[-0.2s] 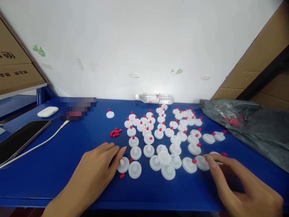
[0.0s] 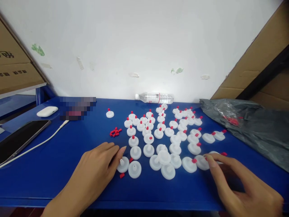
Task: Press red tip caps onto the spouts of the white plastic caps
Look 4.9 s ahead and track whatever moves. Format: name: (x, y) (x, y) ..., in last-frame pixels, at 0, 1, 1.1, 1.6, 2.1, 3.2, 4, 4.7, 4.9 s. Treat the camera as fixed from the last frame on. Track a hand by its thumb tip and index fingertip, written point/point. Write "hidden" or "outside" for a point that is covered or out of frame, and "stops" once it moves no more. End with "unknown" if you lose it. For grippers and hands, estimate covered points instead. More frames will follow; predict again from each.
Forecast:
left hand: (123, 148)/(116, 160) (122, 149)/(115, 161) (122, 149)/(115, 162) (122, 149)/(116, 160) (123, 149)/(116, 161) (123, 149)/(115, 163) (121, 148)/(115, 160) (119, 148)/(119, 148) (118, 148)/(120, 147)

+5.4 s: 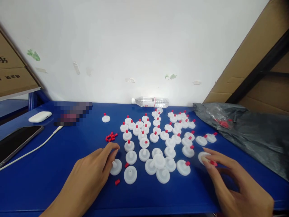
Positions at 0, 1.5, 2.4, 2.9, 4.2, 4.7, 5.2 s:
white plastic spout cap: (204, 159) (220, 179) (216, 178) (216, 179) (217, 181) stops
small red tip cap: (214, 163) (203, 169) (198, 168) stops
left hand: (114, 152)/(117, 151) (115, 152)/(117, 153) (116, 154)/(118, 157) (116, 153)/(117, 158) (116, 154)/(118, 155) stops
right hand: (206, 162)/(205, 156) (205, 169)/(204, 168) (201, 166)/(197, 166) (199, 167)/(195, 165) (202, 168)/(199, 172) stops

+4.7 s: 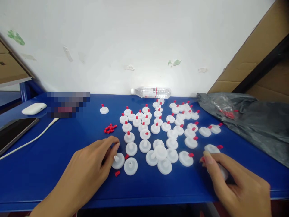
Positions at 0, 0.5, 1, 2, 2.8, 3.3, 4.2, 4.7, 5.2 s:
white plastic spout cap: (223, 172) (223, 173) (223, 173) (221, 170) (216, 143) (211, 115) (167, 132) (161, 135) (161, 136)
left hand: (116, 146)/(118, 146) (115, 146)/(118, 147) (115, 146)/(118, 147) (107, 142)/(113, 138) (153, 155)/(157, 154) (94, 103)/(86, 137) (105, 140)/(116, 140) (112, 135)/(116, 138) (120, 166)/(126, 166)
right hand: (204, 159)/(202, 163) (206, 159)/(203, 163) (206, 160)/(204, 165) (205, 160)/(201, 164) (159, 129)/(145, 103) (203, 100)/(191, 108) (165, 126)/(163, 130) (164, 131)/(161, 134) (162, 132)/(160, 136)

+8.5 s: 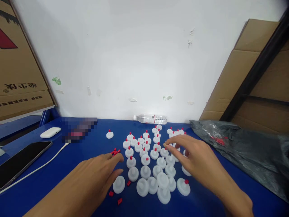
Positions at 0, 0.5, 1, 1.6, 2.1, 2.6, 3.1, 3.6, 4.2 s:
white plastic spout cap: (170, 170) (170, 170) (170, 170) (170, 170) (170, 170) (173, 161) (167, 151) (159, 155) (149, 148)
small red tip cap: hidden (99, 189) hidden hidden hidden hidden hidden hidden (150, 161)
left hand: (118, 168)/(121, 167) (87, 180)/(101, 171) (94, 180)/(99, 186) (102, 169)/(99, 180) unknown
right hand: (167, 145)/(165, 147) (173, 142)/(170, 144) (168, 146)/(164, 149) (188, 188)/(180, 178) (177, 173)/(170, 168) (177, 160)/(172, 159) (165, 153)/(161, 149) (160, 166)/(160, 148) (139, 200)/(146, 150)

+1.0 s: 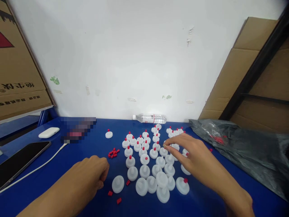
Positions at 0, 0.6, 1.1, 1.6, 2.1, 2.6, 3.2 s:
white plastic spout cap: (169, 169) (169, 169) (169, 170) (172, 160) (166, 150) (157, 155) (147, 148)
left hand: (93, 180)/(98, 186) (101, 169)/(98, 180) unknown
right hand: (167, 146)/(163, 149) (187, 187)/(179, 178) (176, 172)/(169, 167) (175, 159)/(171, 159) (163, 152)/(159, 148) (159, 165)/(158, 147) (137, 200)/(144, 150)

